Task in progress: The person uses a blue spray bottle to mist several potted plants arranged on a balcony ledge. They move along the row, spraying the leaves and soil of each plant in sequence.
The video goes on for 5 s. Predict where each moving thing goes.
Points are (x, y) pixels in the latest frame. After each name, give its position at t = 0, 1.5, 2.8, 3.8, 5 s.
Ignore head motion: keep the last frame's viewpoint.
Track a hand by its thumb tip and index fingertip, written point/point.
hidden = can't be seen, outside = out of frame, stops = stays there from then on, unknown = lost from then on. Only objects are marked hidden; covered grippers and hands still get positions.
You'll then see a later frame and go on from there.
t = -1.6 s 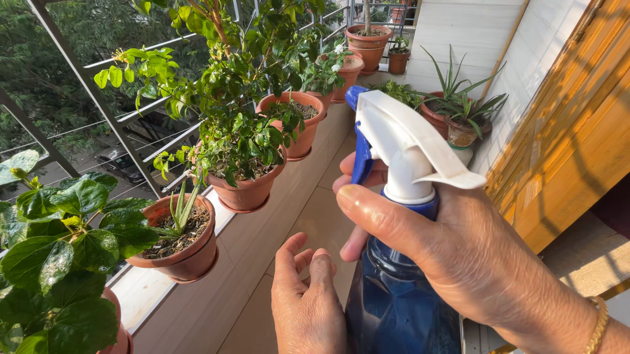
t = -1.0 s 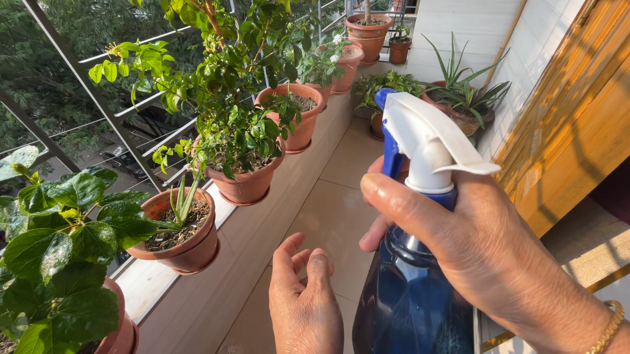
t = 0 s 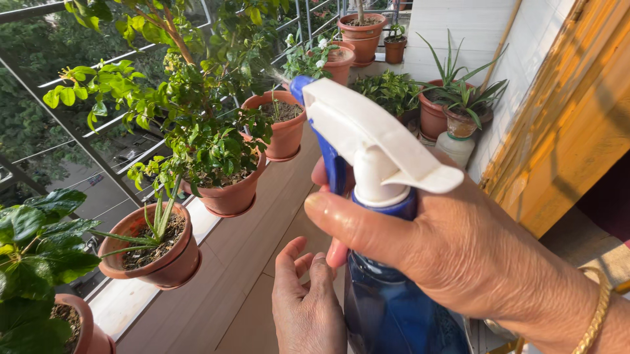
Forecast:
blue spray bottle with white trigger head: (386, 264) (377, 208) (419, 165) (416, 218) (406, 273)
left hand: (320, 249)/(300, 237) (280, 222)/(261, 211) (275, 220)/(258, 210) (280, 229)/(261, 220) (279, 236)/(257, 224)
right hand: (325, 210)/(314, 151) (309, 174)/(283, 80) (368, 89)/(354, 82) (362, 168)/(350, 79) (345, 226)/(332, 183)

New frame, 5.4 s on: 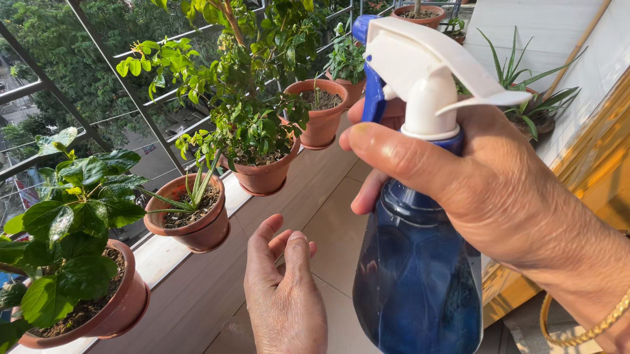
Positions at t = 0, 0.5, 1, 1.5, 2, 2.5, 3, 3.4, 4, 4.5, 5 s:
blue spray bottle with white trigger head: (421, 202) (442, 166) (408, 237) (422, 151) (383, 230) (417, 213) (412, 248) (427, 223) (410, 243) (399, 266) (413, 239)
left hand: (295, 234)/(278, 218) (301, 232)/(286, 216) (301, 232)/(283, 217) (307, 231)/(289, 215) (306, 232)/(289, 220) (308, 232)/(291, 218) (307, 234)/(289, 220) (307, 235)/(289, 222) (307, 235)/(289, 221) (306, 234)/(290, 222) (312, 240)/(297, 222)
right hand: (370, 149)/(363, 78) (401, 87)/(390, 80) (348, 178)/(339, 105) (369, 60)/(357, 60) (316, 179)/(304, 85) (365, 143)/(366, 81) (357, 190)/(350, 134) (379, 159)/(377, 151) (352, 189)/(338, 127) (338, 215)/(335, 168) (356, 177)/(352, 131)

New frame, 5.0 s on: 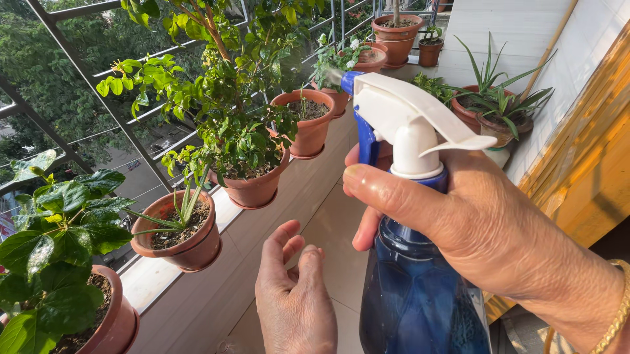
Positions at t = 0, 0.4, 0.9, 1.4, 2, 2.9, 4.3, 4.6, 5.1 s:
blue spray bottle with white trigger head: (413, 238) (419, 200) (416, 209) (409, 212) (410, 229) (417, 232) (402, 282) (401, 287) (404, 279)
left hand: (311, 243)/(295, 225) (315, 259)/(328, 259) (281, 241)/(299, 242) (308, 239)/(322, 246) (290, 209)/(314, 258) (291, 227)/(290, 222) (295, 239)/(291, 234) (294, 242)/(290, 236) (296, 246)/(291, 240)
right hand: (358, 179)/(350, 135) (365, 134)/(348, 117) (358, 149)/(347, 99) (364, 148)/(359, 97) (356, 167)/(355, 101) (377, 168)/(376, 123) (358, 214)/(369, 197) (352, 226)/(366, 213) (356, 220)/(365, 206)

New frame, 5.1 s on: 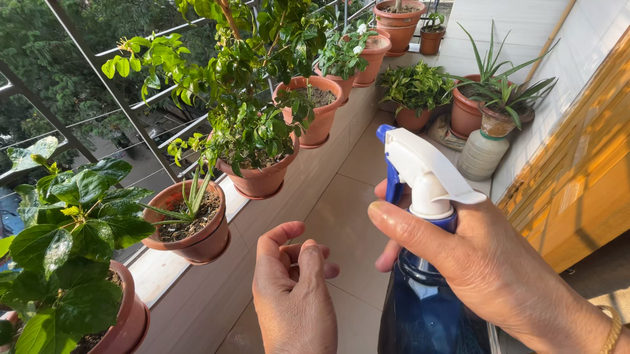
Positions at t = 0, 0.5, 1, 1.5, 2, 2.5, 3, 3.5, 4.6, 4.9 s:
blue spray bottle with white trigger head: (428, 273) (416, 298) (427, 236) (452, 174) (431, 216) (441, 198) (431, 220) (460, 197) (396, 155) (396, 192)
left hand: (310, 237)/(303, 231) (310, 239)/(300, 232) (310, 238)/(299, 229) (309, 240)/(300, 233) (310, 240)/(301, 232) (314, 240)/(303, 234) (309, 240)/(299, 233) (309, 238)/(298, 229) (273, 193)/(289, 203) (295, 201)/(339, 223)
right hand: (380, 213)/(384, 198) (361, 251)/(355, 215) (384, 180)/(374, 158) (411, 98)/(388, 89) (381, 161)/(368, 152) (398, 142)/(379, 130) (384, 163)/(377, 145) (430, 130)/(409, 101) (349, 74)/(357, 44) (346, 124)/(353, 89)

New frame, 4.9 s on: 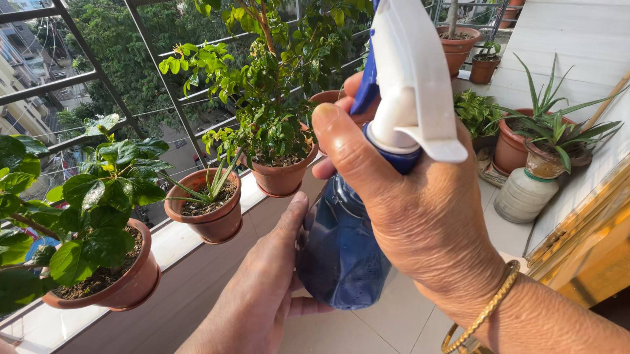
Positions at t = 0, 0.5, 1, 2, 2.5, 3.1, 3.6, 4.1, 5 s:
blue spray bottle with white trigger head: (366, 187) (357, 183) (355, 181) (342, 180) (344, 180) (345, 177) (351, 180) (349, 196) (345, 256)
left hand: (297, 199)/(338, 227) (295, 199)/(335, 219) (308, 178)/(339, 215) (288, 186)/(331, 217) (287, 185)/(328, 212) (291, 183)/(329, 215) (292, 187)/(332, 216) (292, 200)/(334, 234) (292, 238)/(326, 280)
right hand: (324, 122)/(340, 97) (310, 114)/(334, 98) (322, 93)/(339, 93) (297, 90)/(325, 89) (303, 90)/(329, 88) (298, 84)/(324, 92) (306, 90)/(329, 95) (308, 114)/(330, 104) (312, 191)/(331, 172)

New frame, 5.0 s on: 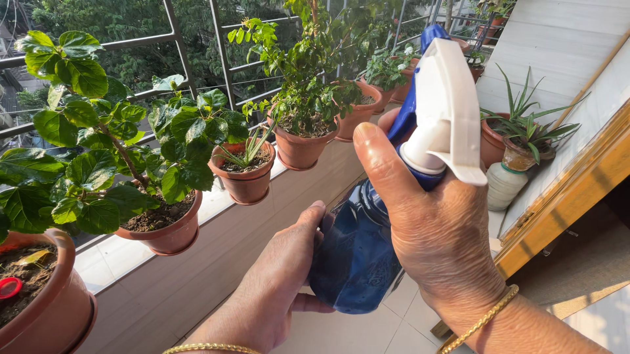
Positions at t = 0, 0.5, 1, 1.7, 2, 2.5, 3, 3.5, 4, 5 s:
left hand: (315, 203)/(343, 245) (318, 200)/(342, 243) (317, 194)/(346, 229) (315, 199)/(344, 228) (313, 203)/(343, 231) (316, 208)/(346, 241) (317, 204)/(347, 241) (318, 204)/(346, 238) (316, 206)/(347, 241) (318, 213)/(340, 243)
right hand: (363, 142)/(378, 128) (363, 138)/(382, 120) (357, 130)/(376, 122) (345, 146)/(377, 117) (347, 148)/(378, 120) (347, 146)/(375, 131) (349, 143)/(366, 131) (350, 138)/(368, 131) (350, 141)/(369, 126) (357, 149)/(371, 133)

